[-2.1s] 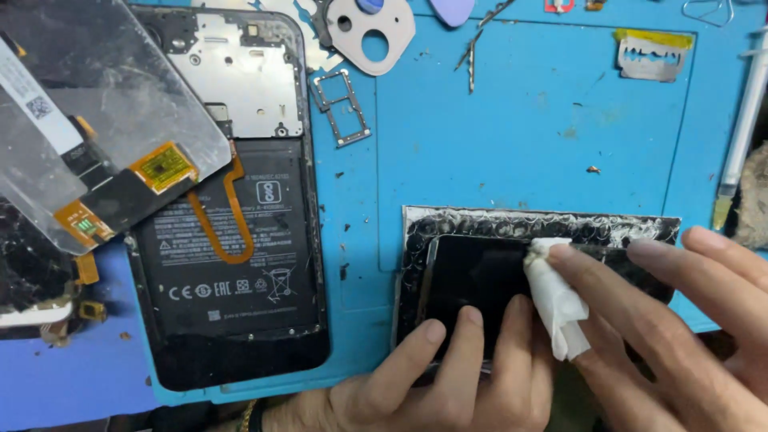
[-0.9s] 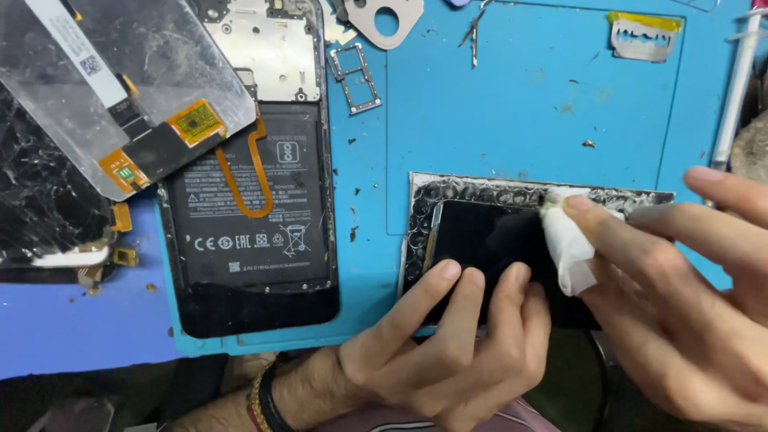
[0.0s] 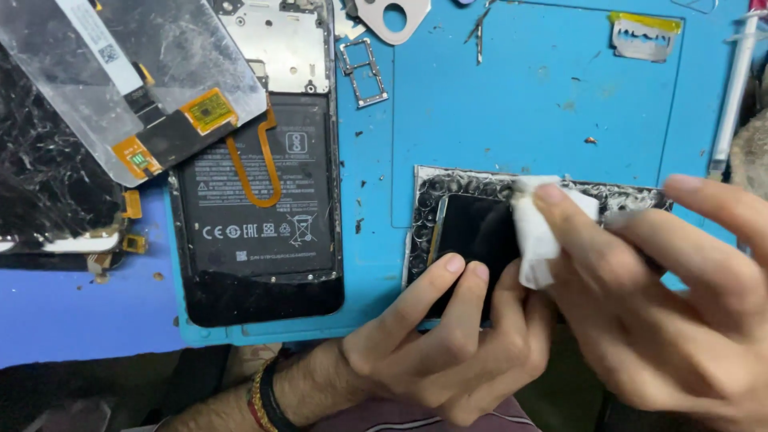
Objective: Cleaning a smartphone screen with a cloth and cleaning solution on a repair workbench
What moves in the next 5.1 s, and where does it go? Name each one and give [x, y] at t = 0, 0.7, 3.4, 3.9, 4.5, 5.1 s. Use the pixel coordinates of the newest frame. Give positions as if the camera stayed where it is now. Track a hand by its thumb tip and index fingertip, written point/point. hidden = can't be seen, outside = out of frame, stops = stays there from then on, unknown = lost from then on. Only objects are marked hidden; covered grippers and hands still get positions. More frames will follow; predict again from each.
white cleaning cloth: [538, 228] [569, 239] [553, 283] [539, 296] [593, 331] [547, 270]
black smartphone screen panel: [534, 256] [532, 249] [537, 241] [534, 229] [542, 225] [525, 232]
left hand: [535, 316]/[538, 283] [545, 330]/[546, 287] [543, 317]/[523, 322] [533, 337]/[532, 317] [526, 329]/[515, 346] [534, 330]/[525, 330]
right hand: [532, 256]/[542, 242] [593, 271]/[601, 269] [572, 325]/[580, 306] [588, 353]/[591, 323] [591, 342]/[600, 320] [593, 340]/[594, 305]

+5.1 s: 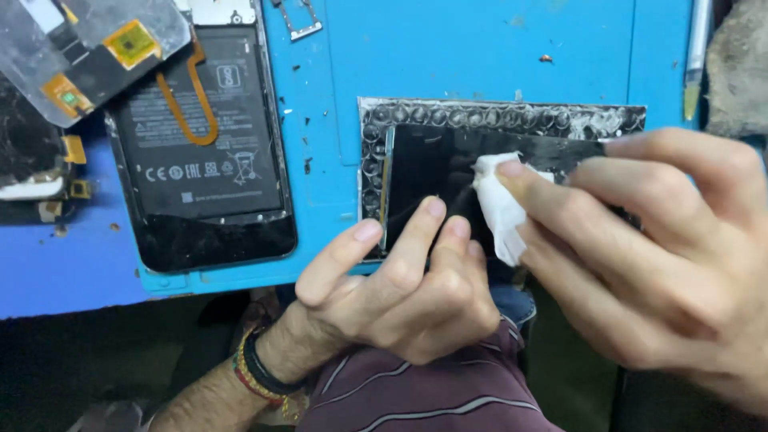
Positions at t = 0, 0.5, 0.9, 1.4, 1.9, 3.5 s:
white cleaning cloth: [499, 206] [508, 204] [540, 233] [607, 394] [552, 403] outside
black smartphone screen panel: [510, 196] [511, 199] [532, 206] [517, 199] [505, 199] [505, 199]
left hand: [484, 264]/[480, 268] [484, 262]/[489, 256] [490, 277]/[498, 258] [543, 317]/[494, 252] outside/[563, 376] outside
right hand: [548, 271]/[550, 237] [540, 286]/[540, 250] [532, 255]/[534, 224] [624, 406]/[575, 357] [561, 407]/[555, 400] unknown

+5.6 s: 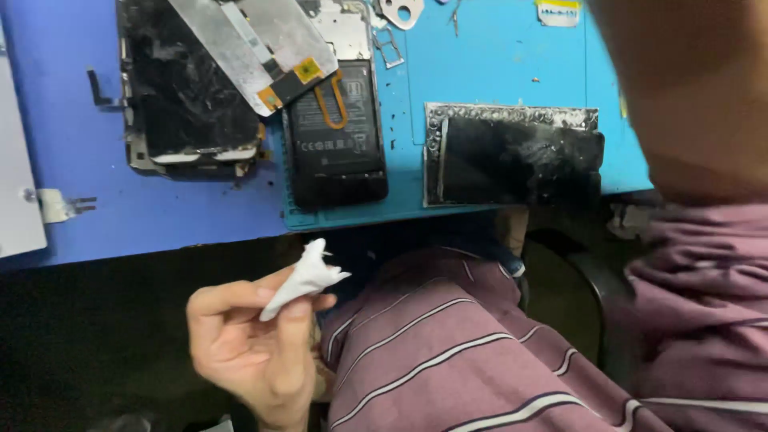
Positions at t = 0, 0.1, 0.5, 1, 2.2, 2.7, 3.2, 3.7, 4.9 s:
white cleaning cloth: [306, 277] [380, 277] [607, 277] [555, 176] [511, 177] [516, 176] [513, 172] stops
left hand: [300, 299]/[267, 299] [369, 297]/[341, 294] [576, 286]/[558, 272] [484, 235]/[506, 81] [497, 216]/[496, 45] [461, 231]/[490, 67] [468, 231]/[490, 73] [473, 223]/[503, 54] [458, 227]/[478, 68]

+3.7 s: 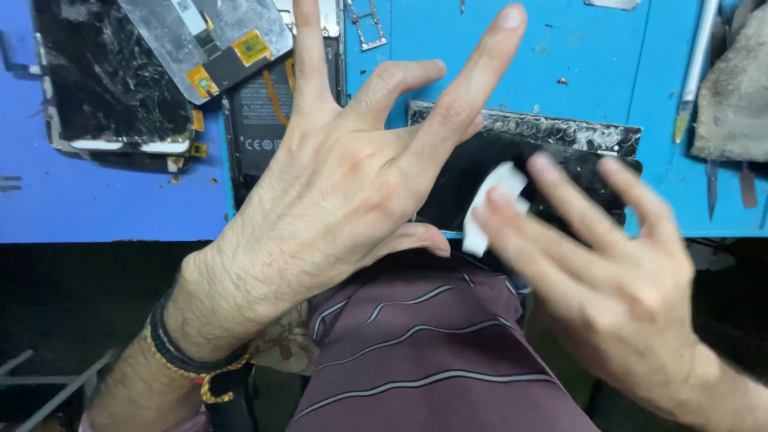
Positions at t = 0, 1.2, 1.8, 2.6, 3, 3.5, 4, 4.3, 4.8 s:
white cleaning cloth: [490, 205] [496, 201] [458, 140] [434, 199] [445, 145] [469, 144] [468, 140] [458, 127] [463, 121]
left hand: [446, 253]/[500, 49] [428, 254]/[465, 64] [426, 253]/[440, 58] [423, 253]/[436, 76] [415, 264]/[438, 53] [435, 238]/[467, 32] [443, 245]/[449, 31] [455, 233]/[451, 25] [440, 229]/[459, 33]
right hand: [519, 238]/[474, 201] [533, 238]/[477, 197] [511, 209]/[450, 166] [472, 235]/[427, 192] [482, 216]/[428, 183] [517, 188]/[458, 149] [531, 183]/[470, 147] [506, 192]/[455, 152] [502, 193]/[460, 134]

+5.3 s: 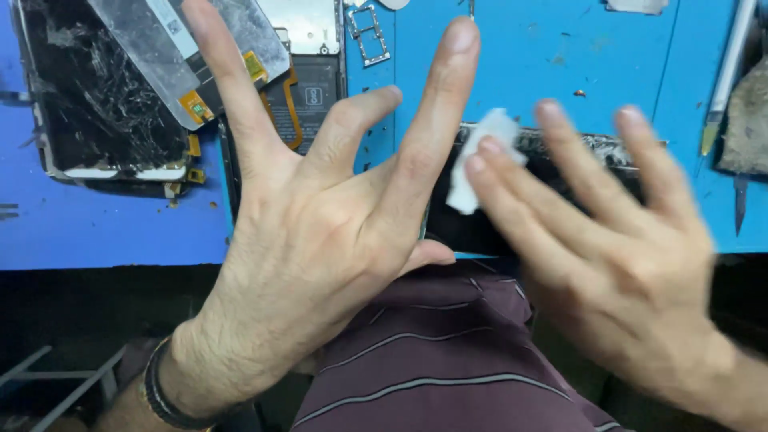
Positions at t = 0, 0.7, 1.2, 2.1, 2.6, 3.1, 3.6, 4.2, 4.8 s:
white cleaning cloth: [481, 158] [467, 175] [457, 199] [534, 154] [502, 140] [528, 183] [538, 188] [539, 222] [752, 208]
black smartphone screen panel: [534, 209] [542, 216] [555, 217] [558, 208] [560, 208] [567, 213] [587, 192] [594, 167] [581, 180]
left hand: [455, 248]/[459, 43] [445, 255]/[465, 54] [442, 265]/[460, 55] [449, 269]/[468, 85] [448, 269]/[442, 62] [459, 259]/[455, 45] [495, 266]/[448, 24] [497, 231]/[464, 44] [478, 250]/[493, 52]
right hand: [528, 205]/[462, 151] [521, 220]/[459, 167] [474, 285]/[451, 181] [507, 286]/[512, 193] [474, 269]/[480, 181] [503, 272]/[516, 199] [523, 263]/[534, 185] [526, 266]/[520, 231] [720, 216]/[701, 201]

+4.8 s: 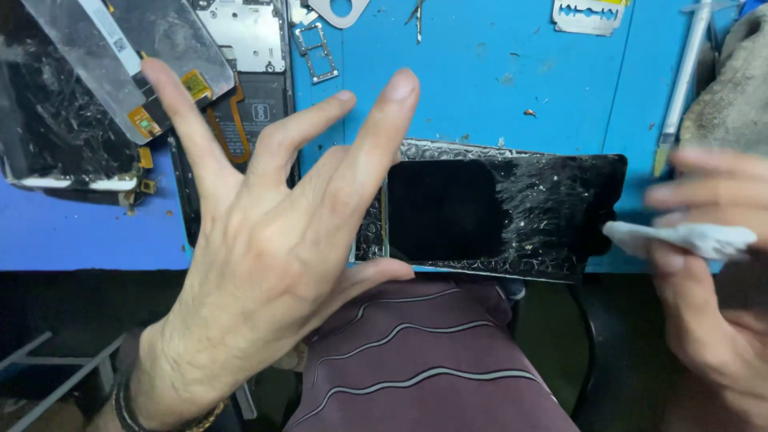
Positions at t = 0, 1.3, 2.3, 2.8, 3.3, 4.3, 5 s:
white cleaning cloth: [682, 240] [513, 232] [535, 265] [650, 226] [616, 90] [597, 141] [602, 158]
black smartphone screen panel: [504, 210] [496, 247] [478, 174] [494, 168] [484, 187] [495, 182] [505, 193]
left hand: [421, 269]/[400, 91] [386, 258]/[440, 167] [303, 26]/outside [345, 102]/[648, 58] [421, 112]/[541, 80] [545, 162]/[518, 173] [561, 171]/[554, 163]
right hand: [652, 245]/[638, 229] [506, 242]/[502, 229] [527, 270]/[532, 260] [630, 227]/[643, 225] [652, 59]/[680, 62] [627, 124]/[617, 143] [634, 141]/[616, 169]

